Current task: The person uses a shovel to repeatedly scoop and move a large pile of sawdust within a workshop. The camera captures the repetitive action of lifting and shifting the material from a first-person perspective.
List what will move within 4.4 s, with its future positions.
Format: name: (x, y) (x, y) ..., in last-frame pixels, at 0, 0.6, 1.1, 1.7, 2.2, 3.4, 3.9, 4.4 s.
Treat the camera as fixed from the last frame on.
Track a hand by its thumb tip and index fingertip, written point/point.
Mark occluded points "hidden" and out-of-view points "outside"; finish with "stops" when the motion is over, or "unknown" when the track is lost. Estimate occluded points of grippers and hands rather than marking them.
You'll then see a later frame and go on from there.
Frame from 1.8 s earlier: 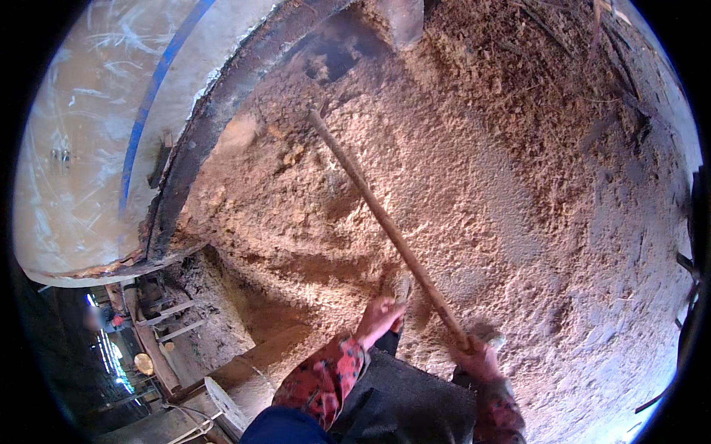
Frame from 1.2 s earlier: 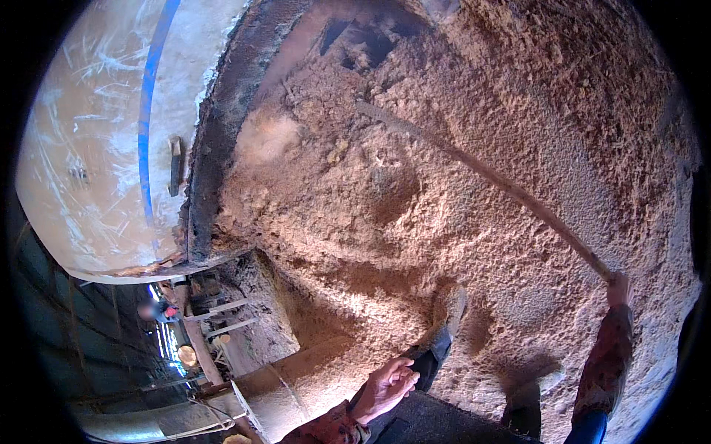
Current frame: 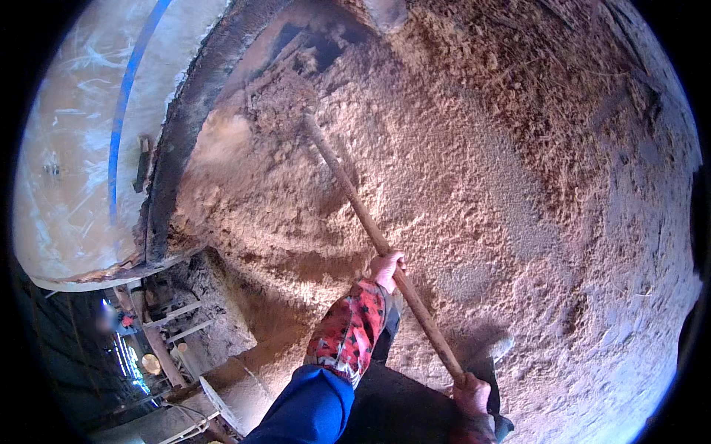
long wooden-handled shovel: (367, 222) (399, 272) (400, 215) (291, 185) (296, 232) (329, 261) (286, 179) (275, 171)
left hand: (403, 251)/(398, 254) (446, 349)/(439, 354) (432, 284)/(434, 293) (318, 197)/(318, 207) (335, 262)/(330, 269) (386, 354)/(383, 362) (311, 184)/(309, 191) (301, 180)/(298, 187)
right hand: (458, 381)/(464, 384) outside outside (373, 398)/(386, 401) outside outside (362, 376)/(379, 377) (343, 365)/(358, 365)

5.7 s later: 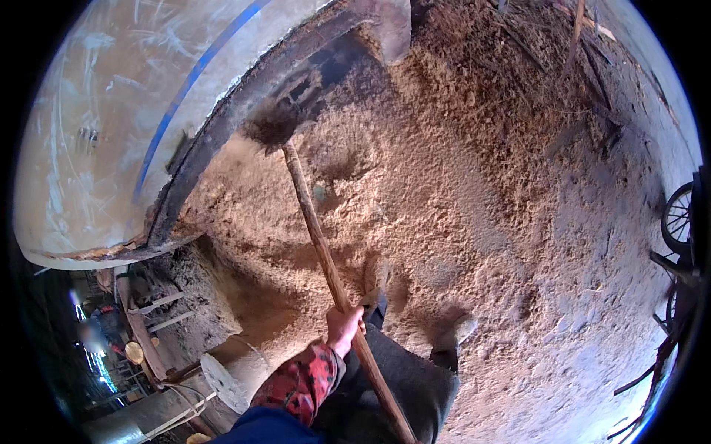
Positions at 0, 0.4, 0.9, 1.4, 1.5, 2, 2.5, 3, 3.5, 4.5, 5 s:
long wooden-handled shovel: (323, 253) (329, 247) (314, 305) (311, 324) (301, 314) (300, 264) (331, 269) (364, 279) (439, 297) (362, 255) (379, 282)
left hand: (359, 305)/(354, 309) (348, 255)/(346, 259) (337, 318)/(335, 321) (365, 350)/(359, 358) (351, 336)/(346, 347) (324, 268)/(323, 275) (376, 310)/(370, 311) (401, 311)/(400, 314) (508, 341)/(504, 349) (397, 274)/(395, 278) (422, 324)/(418, 329)
right hand: outside/(407, 441) outside outside outside (506, 441)/outside (443, 406)/(451, 402) outside/(460, 443) outside unknown

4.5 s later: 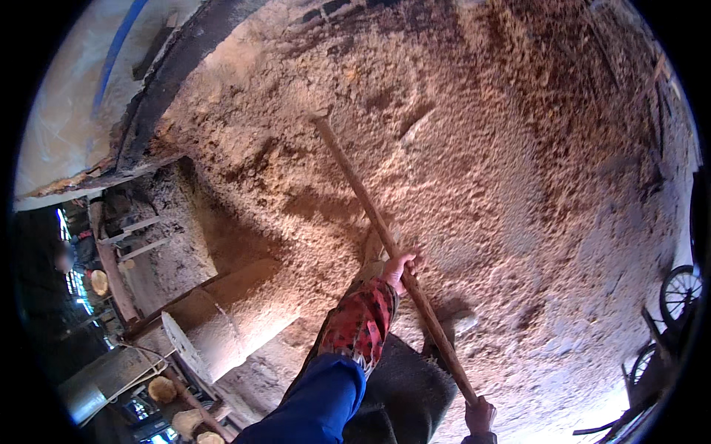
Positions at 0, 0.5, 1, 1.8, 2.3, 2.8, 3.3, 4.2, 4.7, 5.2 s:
long wooden-handled shovel: (375, 219) (386, 256) (388, 265) (349, 119) (387, 229) (448, 289) (419, 217) (374, 213) (381, 228) (383, 254)
left hand: (414, 254)/(410, 258) (428, 319)/(422, 324) (420, 346)/(415, 348) (372, 150)/(365, 155) (419, 313)/(411, 315) (496, 370)/(491, 372) (457, 231)/(465, 251) (398, 229)/(396, 233) (420, 270)/(415, 275) (425, 336)/(422, 341)
right hand: (466, 404)/(475, 405) outside outside (372, 376)/(379, 370) outside outside (554, 429)/(563, 430) (458, 355)/(464, 356) (466, 391)/(471, 392) outside

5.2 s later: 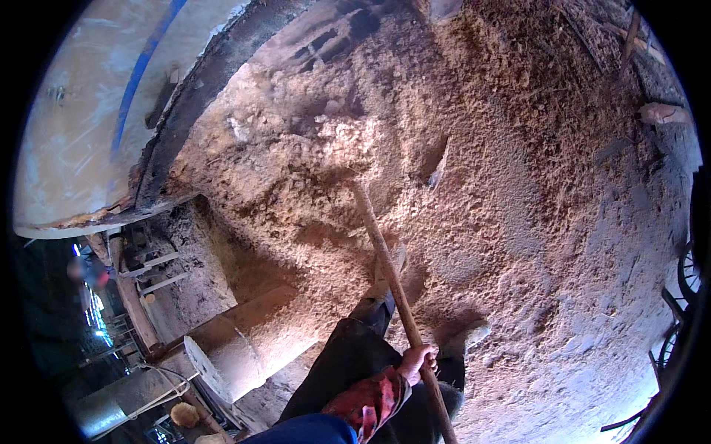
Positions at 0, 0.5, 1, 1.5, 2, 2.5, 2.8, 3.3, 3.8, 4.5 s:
long wooden-handled shovel: (390, 273) (361, 222) (353, 147) (356, 214) (398, 267) (429, 223) (415, 235) (472, 299) (365, 221) (382, 244)
left hand: (434, 347)/(431, 352) (392, 263)/(388, 268) (378, 163)/(374, 168) (398, 283)/(398, 290) (439, 308)/(434, 313) (493, 261)/(488, 271) (467, 268)/(468, 279) (522, 326)/(521, 336) (405, 237)/(402, 244) (418, 279)/(415, 283)
right hand: outside (428, 420)/(437, 419) (393, 343)/(404, 345) (429, 431)/(439, 425) outside (580, 443)/(591, 435) outside unknown

